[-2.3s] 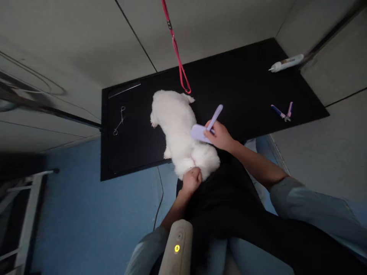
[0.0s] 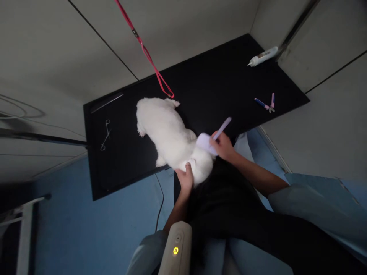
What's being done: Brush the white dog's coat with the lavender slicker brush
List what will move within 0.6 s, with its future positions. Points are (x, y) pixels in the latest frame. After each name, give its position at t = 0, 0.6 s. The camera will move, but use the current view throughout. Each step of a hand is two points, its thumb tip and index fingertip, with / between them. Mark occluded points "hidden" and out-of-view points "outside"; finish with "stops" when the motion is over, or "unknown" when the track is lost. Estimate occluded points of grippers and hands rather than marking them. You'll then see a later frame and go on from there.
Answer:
lavender slicker brush: (211, 141) (206, 150)

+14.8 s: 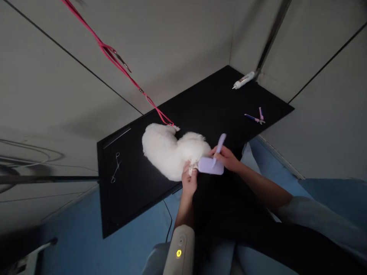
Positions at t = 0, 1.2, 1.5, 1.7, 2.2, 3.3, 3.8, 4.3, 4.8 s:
lavender slicker brush: (213, 162) (189, 172) (205, 141) (203, 162) (206, 169) (220, 150) (207, 161) (206, 162) (210, 149)
left hand: (195, 169)/(195, 171) (183, 178)/(179, 181) unknown
right hand: (217, 147)/(216, 147) (185, 171)/(188, 165) (200, 149)/(204, 146) (203, 159)/(206, 154) (210, 160)/(211, 154) (216, 158)/(218, 153) (207, 161)/(208, 156) (207, 157)/(207, 151) (206, 156)/(206, 151)

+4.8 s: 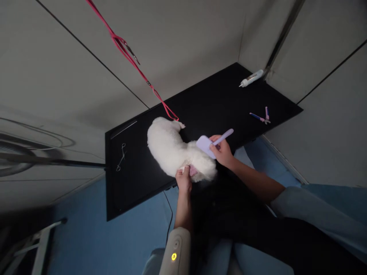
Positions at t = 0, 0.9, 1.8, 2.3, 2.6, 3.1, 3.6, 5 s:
lavender slicker brush: (210, 145) (197, 163) (208, 162) (214, 156) (220, 154) (212, 155) (205, 160) (205, 146)
left hand: (188, 164)/(189, 167) (184, 165)/(187, 171) (195, 163)/(190, 166) (189, 158)/(185, 161) (188, 157)/(185, 159) (190, 160)/(187, 161) (191, 163)/(187, 164) (195, 171)/(194, 174)
right hand: (206, 151)/(207, 147) (195, 152)/(196, 148) (212, 155)/(212, 150) (213, 158)/(217, 154) (217, 158)/(221, 156) (213, 157)/(215, 153) (206, 156)/(206, 150) (201, 151)/(204, 148)

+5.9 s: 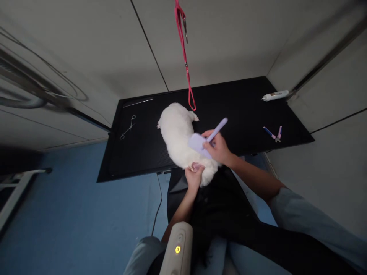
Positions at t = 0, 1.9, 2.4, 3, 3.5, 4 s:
lavender slicker brush: (204, 142) (229, 145) (220, 157) (214, 139) (200, 135) (196, 147)
right hand: (199, 150)/(198, 143) (222, 151)/(225, 146) (220, 157)/(222, 153) (210, 147)/(209, 141) (197, 145)/(198, 142) (198, 146)/(198, 143)

